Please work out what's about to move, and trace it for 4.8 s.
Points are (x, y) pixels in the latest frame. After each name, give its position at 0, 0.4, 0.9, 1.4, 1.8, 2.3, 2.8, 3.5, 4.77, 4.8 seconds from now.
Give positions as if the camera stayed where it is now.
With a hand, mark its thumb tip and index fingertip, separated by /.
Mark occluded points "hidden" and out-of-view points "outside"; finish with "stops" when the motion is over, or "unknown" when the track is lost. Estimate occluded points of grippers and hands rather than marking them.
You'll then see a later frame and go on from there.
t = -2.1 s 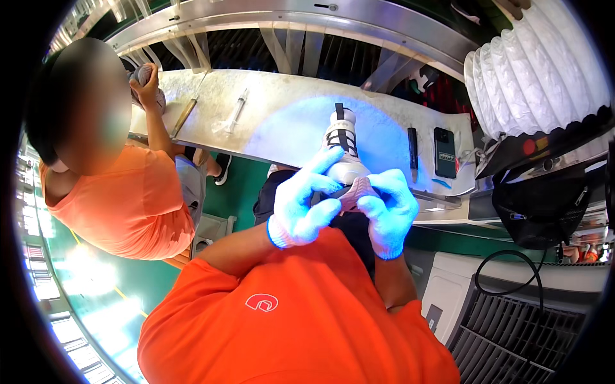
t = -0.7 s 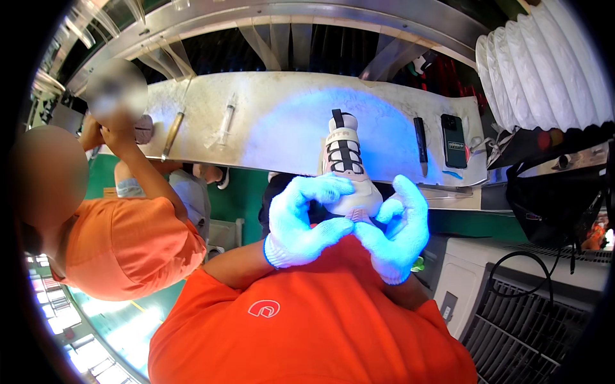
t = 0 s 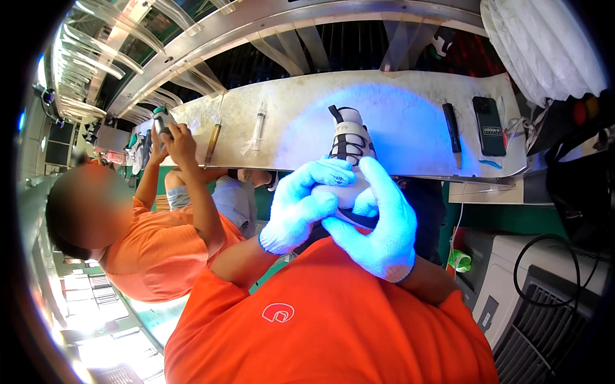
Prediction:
white, black and pink sneaker: (350, 165) (359, 157) (353, 151) (332, 140) (332, 139) (336, 143) (337, 156) stops
left hand: (331, 205)/(343, 180) (342, 207)/(348, 164) (326, 202)/(336, 163) (268, 182)/(292, 150) (278, 175)/(293, 152) (286, 176)/(300, 154) (294, 181)/(304, 149) (294, 178)/(304, 148) (312, 191)/(306, 156) (312, 190)/(306, 155)
right hand: (330, 219)/(362, 163) (336, 205)/(374, 142) (323, 194)/(355, 137) (277, 179)/(298, 142) (282, 180)/(301, 141) (291, 185)/(306, 149) (316, 198)/(342, 149) (313, 195)/(333, 155) (322, 198)/(346, 173) (324, 198)/(348, 175)

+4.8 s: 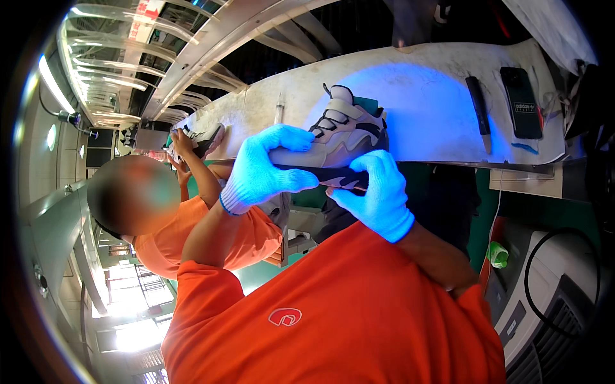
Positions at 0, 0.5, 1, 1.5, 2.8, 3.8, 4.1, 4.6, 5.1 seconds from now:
white, black and pink sneaker: (339, 143) (334, 139) (329, 133) (330, 132) (334, 126) (331, 128) (331, 141) (376, 140) (403, 133)
left hand: (312, 184)/(308, 147) (305, 183)/(300, 149) (293, 168)/(299, 130) (335, 149)/(317, 135) (293, 159)/(309, 123) (344, 143)/(318, 122) (311, 142)/(320, 116) (353, 139)/(344, 90) (387, 189)/(389, 166)
right hand: (332, 191)/(354, 167) (334, 179)/(352, 161) (331, 174)/(351, 138) (321, 174)/(337, 139) (342, 166)/(355, 119) (327, 161)/(337, 117) (343, 172)/(358, 123) (398, 167)/(425, 133) (409, 172)/(422, 148)

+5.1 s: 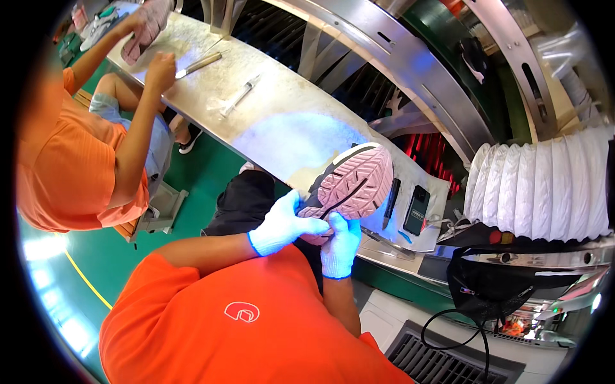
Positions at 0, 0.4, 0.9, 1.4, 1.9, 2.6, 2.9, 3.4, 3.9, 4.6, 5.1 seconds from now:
white, black and pink sneaker: (346, 187) (343, 210) (304, 197) (333, 208) (338, 223) (338, 218) (333, 212) (329, 207) (345, 201) (337, 190) (333, 189)
left hand: (324, 224)/(319, 204) (317, 244)/(308, 218) (286, 240)/(282, 219) (323, 266)/(330, 248) (338, 275)/(335, 250) (344, 278)/(350, 253) (331, 263)/(346, 228) (322, 249)/(321, 231) (349, 246)/(360, 221) (306, 206)/(332, 171) (317, 212)/(326, 191)
right hand: (330, 215)/(344, 202) (348, 239)/(372, 198) (273, 237)/(310, 194) (321, 270)/(358, 227) (332, 280)/(358, 249) (342, 275)/(363, 252) (333, 269)/(362, 237) (332, 256)/(363, 228) (362, 256)/(377, 238) (336, 225)/(353, 202) (338, 225)/(355, 200)

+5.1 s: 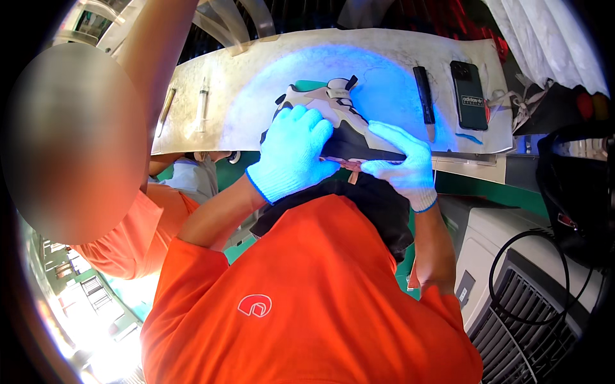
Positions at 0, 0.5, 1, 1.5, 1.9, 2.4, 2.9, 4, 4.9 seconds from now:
white, black and pink sneaker: (334, 130) (333, 126) (324, 119) (334, 123) (344, 99) (328, 88) (344, 107) (360, 112) (398, 126)
left hand: (332, 164)/(323, 137) (337, 158)/(330, 125) (343, 159)/(338, 127) (282, 114)/(286, 81) (289, 140)/(304, 74) (309, 117)/(305, 57) (311, 142)/(307, 80) (318, 138)/(324, 76) (365, 141)/(364, 104)
right hand: (364, 168)/(374, 126) (366, 165)/(370, 126) (345, 136)/(361, 110) (399, 112)/(395, 109) (366, 77)/(338, 68) (374, 118)/(384, 30) (377, 207)/(402, 54) (362, 160)/(382, 80) (414, 121)/(442, 72)

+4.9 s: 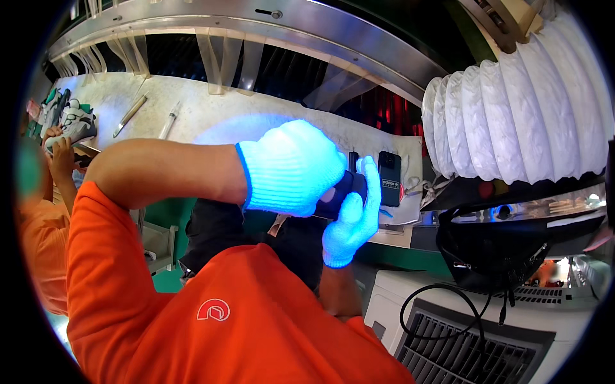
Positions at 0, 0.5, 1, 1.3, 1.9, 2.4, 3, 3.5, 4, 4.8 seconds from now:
white, black and pink sneaker: (336, 197) (311, 215) (292, 219) (247, 174) (223, 171) (222, 168) (218, 168) (211, 170) (214, 168) (216, 167)
black-handled knife: (353, 163) (353, 163) (353, 163) (353, 163) (303, 179) (266, 166) (257, 168) (254, 168) (257, 164) (257, 164)
left hand: (312, 203)/(316, 177) (300, 250)/(306, 219) (284, 252)/(292, 230) (246, 237)/(232, 140) (201, 217)/(201, 134) (207, 216)/(204, 132) (216, 219)/(205, 140) (203, 211)/(195, 151) (207, 204)/(198, 149) (205, 189)/(202, 144)
right hand: (350, 195)/(375, 164) (353, 238)/(363, 196) (338, 235)/(346, 206) (296, 232)/(336, 184) (316, 147)/(307, 146) (309, 113)/(284, 128) (309, 123)/(286, 133) (306, 127)/(281, 136) (311, 122)/(284, 129) (309, 121)/(287, 130)

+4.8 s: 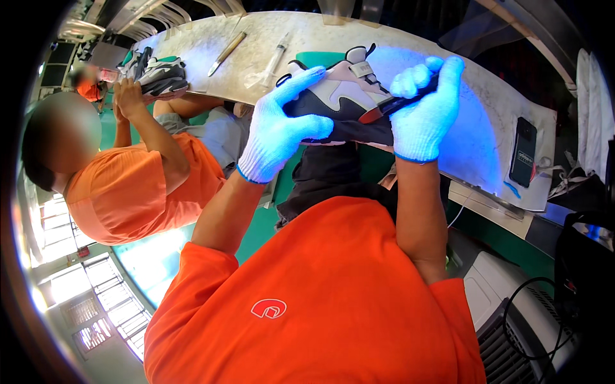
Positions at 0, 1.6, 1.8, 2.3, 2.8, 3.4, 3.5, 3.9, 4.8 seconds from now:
white, black and pink sneaker: (341, 102) (396, 107) (390, 109) (401, 110) stops
black-handled knife: (396, 103) (474, 124) (463, 113) (463, 113) (448, 113) (463, 131) (462, 126) (452, 121) (446, 119)
left hand: (325, 127)/(322, 74) (331, 113)/(350, 74) (336, 126)/(353, 80) (397, 145)/(425, 66) (401, 150)/(422, 71) (406, 150)/(425, 73) (406, 151)/(424, 74) (411, 150)/(421, 71) (411, 154)/(416, 74)
right hand: (458, 60)/(431, 67) (455, 96)/(452, 92) (437, 92)/(441, 92) (442, 85)/(443, 85) (482, 68)/(462, 77) (508, 102)/(488, 107) (511, 101)/(491, 103) (484, 77)/(468, 93) (492, 81)/(474, 91)

